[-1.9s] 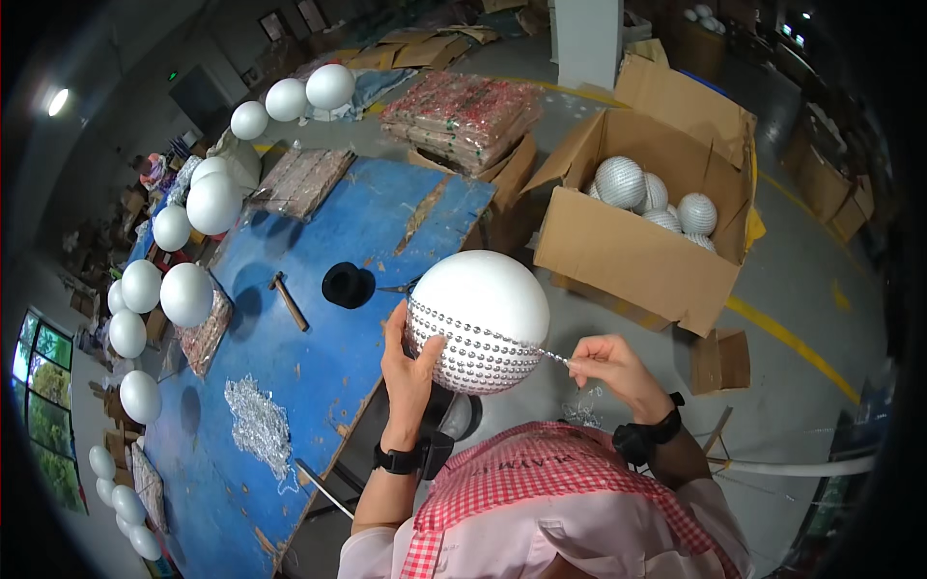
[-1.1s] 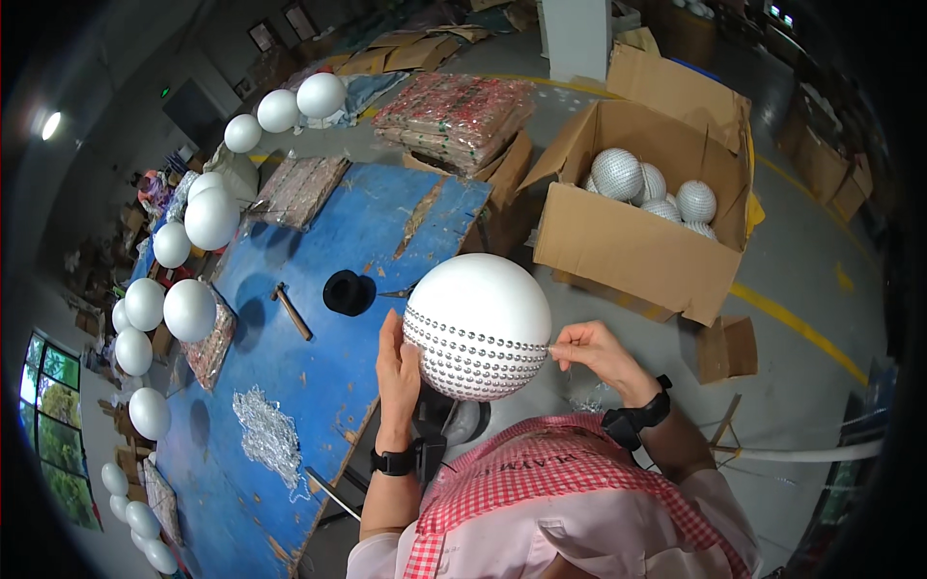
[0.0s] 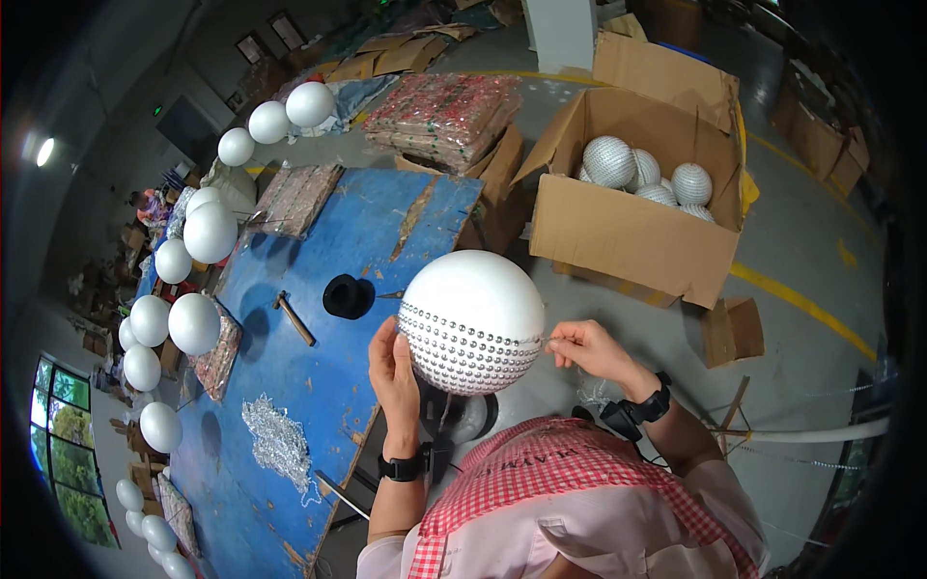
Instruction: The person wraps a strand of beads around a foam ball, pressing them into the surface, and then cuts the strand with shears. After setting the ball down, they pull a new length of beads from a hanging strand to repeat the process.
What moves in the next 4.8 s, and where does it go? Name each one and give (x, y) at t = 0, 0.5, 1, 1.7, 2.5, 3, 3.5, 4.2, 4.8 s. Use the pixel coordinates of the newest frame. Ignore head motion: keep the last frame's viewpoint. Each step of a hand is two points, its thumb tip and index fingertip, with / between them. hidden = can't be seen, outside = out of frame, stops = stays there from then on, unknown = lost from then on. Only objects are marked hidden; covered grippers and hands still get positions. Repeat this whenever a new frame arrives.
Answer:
left hand: (413, 341)/(389, 318) (487, 355)/(441, 304) (477, 354)/(453, 312) (468, 349)/(431, 311) (452, 339)/(413, 308) (456, 338)/(435, 310) (451, 339)/(424, 308) (477, 356)/(427, 312) (459, 348)/(414, 314)
right hand: (550, 348)/(550, 355) (563, 354)/(560, 361) (547, 349)/(549, 355) (571, 354)/(564, 367) (555, 359)/(554, 368) (578, 355)/(572, 366) (554, 356)/(555, 363) (565, 364)/(564, 368) (557, 353)/(554, 357)

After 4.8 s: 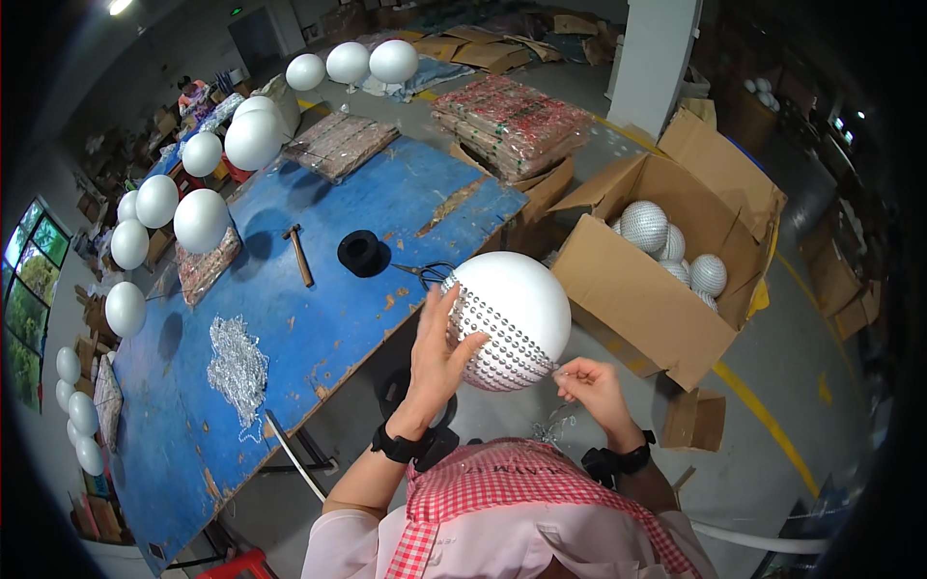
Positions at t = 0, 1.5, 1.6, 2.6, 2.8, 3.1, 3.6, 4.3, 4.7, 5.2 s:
silver bead strand: (555, 369) (561, 366) (562, 365) (565, 369) (569, 373) (565, 362) (562, 358) (559, 351) stops
left hand: (484, 336)/(453, 289) (519, 371)/(485, 311) (520, 372)/(485, 312) (517, 369)/(474, 325) (512, 365)/(469, 325) (499, 354)/(460, 321) (499, 351)/(430, 308) (484, 349)/(427, 311) (486, 352)/(429, 314) (467, 337)/(416, 306)
right hand: (564, 372)/(559, 376) (573, 372)/(570, 378) (575, 370)/(568, 376) (581, 382)/(578, 382) (585, 387)/(584, 387) (577, 377)/(577, 377) (575, 375)/(577, 377) (572, 366)/(572, 366) (575, 365)/(575, 366) (578, 360)/(579, 360)

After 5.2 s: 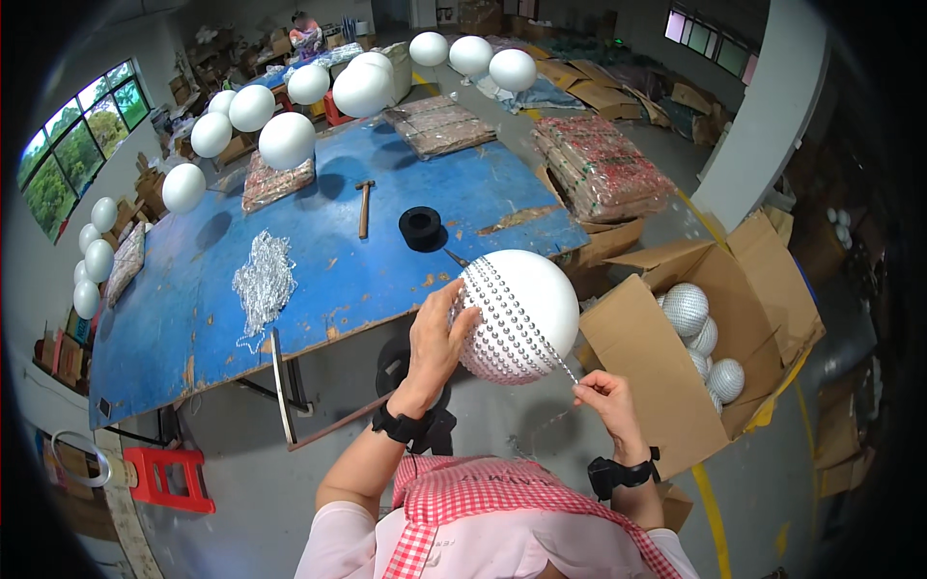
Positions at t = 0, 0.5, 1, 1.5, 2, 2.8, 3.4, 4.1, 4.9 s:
large white foam ball with bead rows: (516, 316) (519, 316) (521, 317) (522, 320) (525, 320) (527, 327) (533, 327) stops
left hand: (488, 324)/(455, 279) (490, 318)/(464, 280) (495, 324)/(462, 279) (486, 319)/(459, 277) (502, 331)/(466, 286) (495, 330)/(471, 286) (514, 340)/(480, 289) (520, 338)/(493, 283) (526, 345)/(509, 293)
right hand: (575, 390)/(577, 391) (577, 385)/(576, 387) (576, 391)/(574, 393) (576, 394)/(575, 397) (576, 406)/(573, 412) (565, 396)/(563, 398) (565, 402)/(562, 405) (576, 389)/(574, 391) (571, 391)/(567, 391)

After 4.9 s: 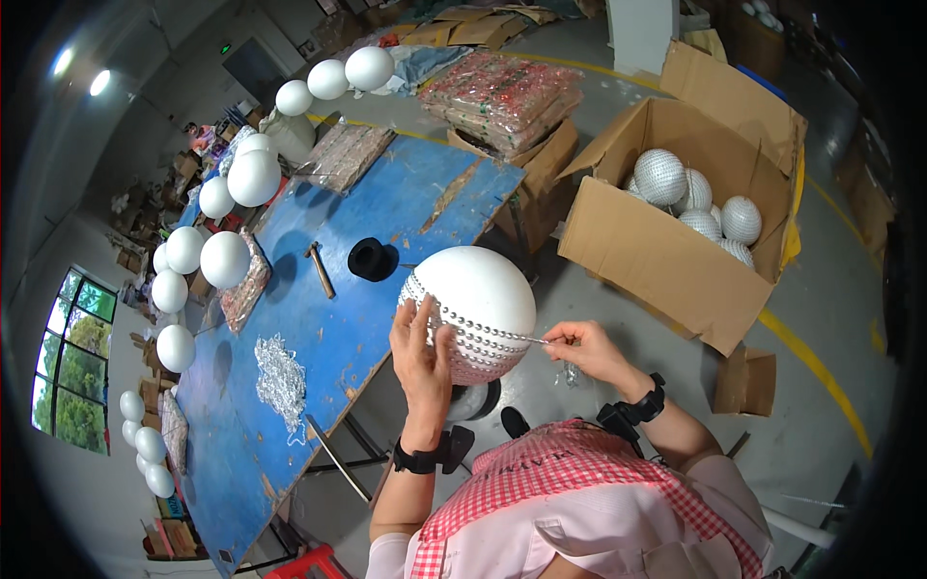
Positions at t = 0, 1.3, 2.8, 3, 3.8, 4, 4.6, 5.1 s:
large white foam ball with bead rows: (468, 314) (465, 318) (443, 321) (444, 320) (444, 317) (441, 316) (436, 318) (434, 319)
silver bead strand: (537, 340) (542, 343) (534, 348) (538, 347) (526, 335) (536, 337) (518, 344) (528, 334)
left hand: (465, 336)/(422, 300) (450, 329)/(408, 301) (438, 332)/(390, 306) (439, 330)/(398, 307) (447, 329)/(388, 299) (446, 326)/(401, 294) (477, 342)/(404, 299) (458, 332)/(393, 297)
right hand: (548, 348)/(546, 349) (554, 350)/(554, 354) (547, 350)/(543, 356) (551, 351)/(548, 350) (540, 341)/(536, 335) (543, 342)/(544, 339) (528, 346)/(524, 347) (539, 340)/(540, 336)

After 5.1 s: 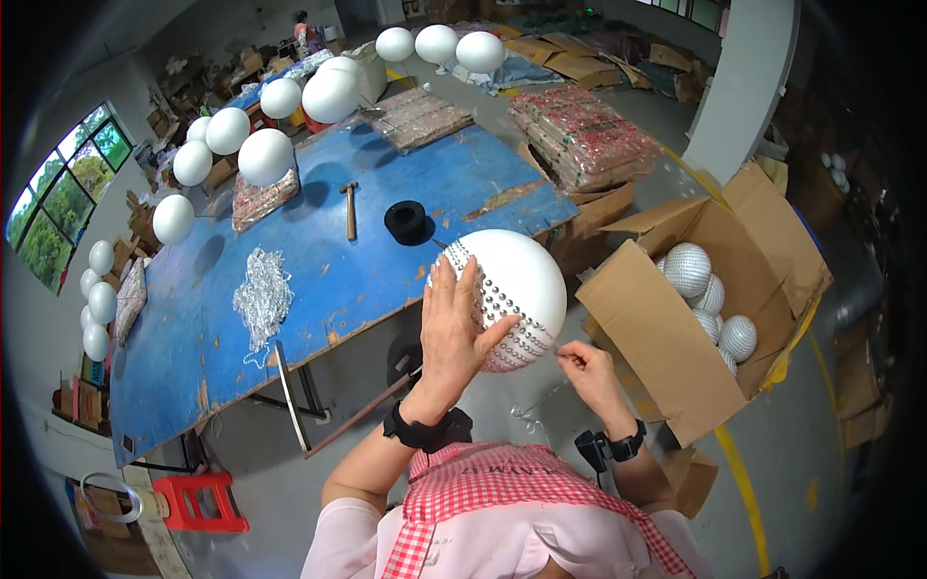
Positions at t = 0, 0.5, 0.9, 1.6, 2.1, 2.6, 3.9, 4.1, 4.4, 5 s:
left hand: (510, 319)/(472, 261) (515, 324)/(488, 272) (514, 320)/(487, 270) (509, 319)/(468, 263) (505, 310)/(462, 262) (494, 303)/(459, 265) (500, 311)/(468, 263) (506, 316)/(475, 263) (504, 309)/(472, 263) (509, 313)/(487, 267)
right hand: (561, 358)/(562, 355) (560, 356)/(559, 356) (557, 350)/(554, 359) (579, 371)/(578, 376) (564, 363)/(563, 371) (563, 347)/(561, 349) (572, 347)/(570, 349) (569, 351)/(567, 354) (579, 359)/(576, 365) (563, 356)/(562, 361)

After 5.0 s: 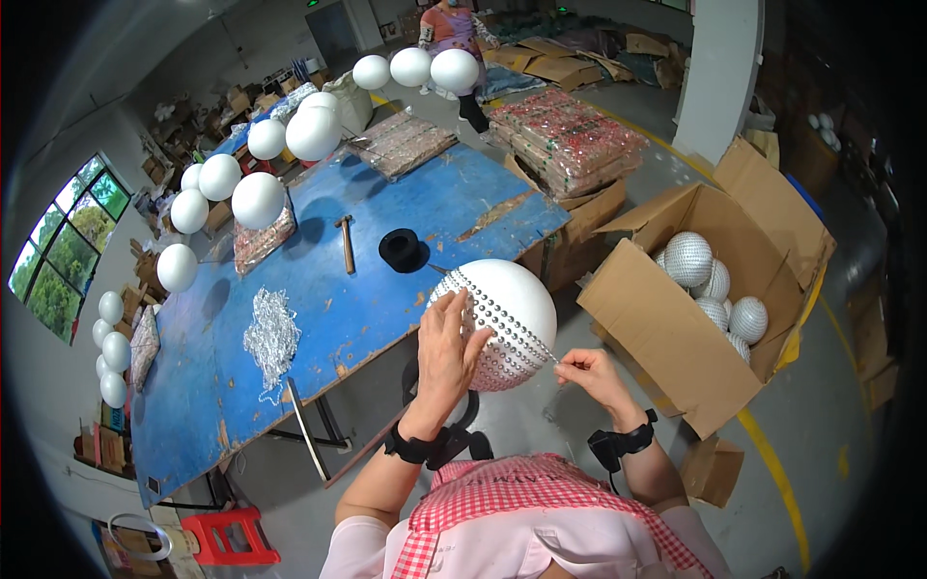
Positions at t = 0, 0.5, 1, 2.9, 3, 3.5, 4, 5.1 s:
large white foam ball with bead rows: (491, 324) (490, 324) (489, 323) (517, 328) (518, 327) (511, 324) (509, 326) (490, 329)
silver bead strand: (552, 358) (553, 362) (549, 367) (600, 370) (595, 381) (569, 392) (555, 369) (560, 369)
left hand: (494, 335)/(466, 293) (508, 338)/(479, 289) (506, 331)/(487, 293) (525, 342)/(508, 295) (525, 342)/(510, 295) (527, 344)/(511, 298) (535, 352)/(504, 290) (528, 345)/(511, 291)
right hand: (558, 368)/(559, 374) (563, 372)/(560, 379) (558, 373)/(559, 371) (642, 401)/(642, 405) (640, 410)/(641, 412) (608, 434)/(610, 432) (564, 380)/(564, 383) (573, 379)/(562, 387)

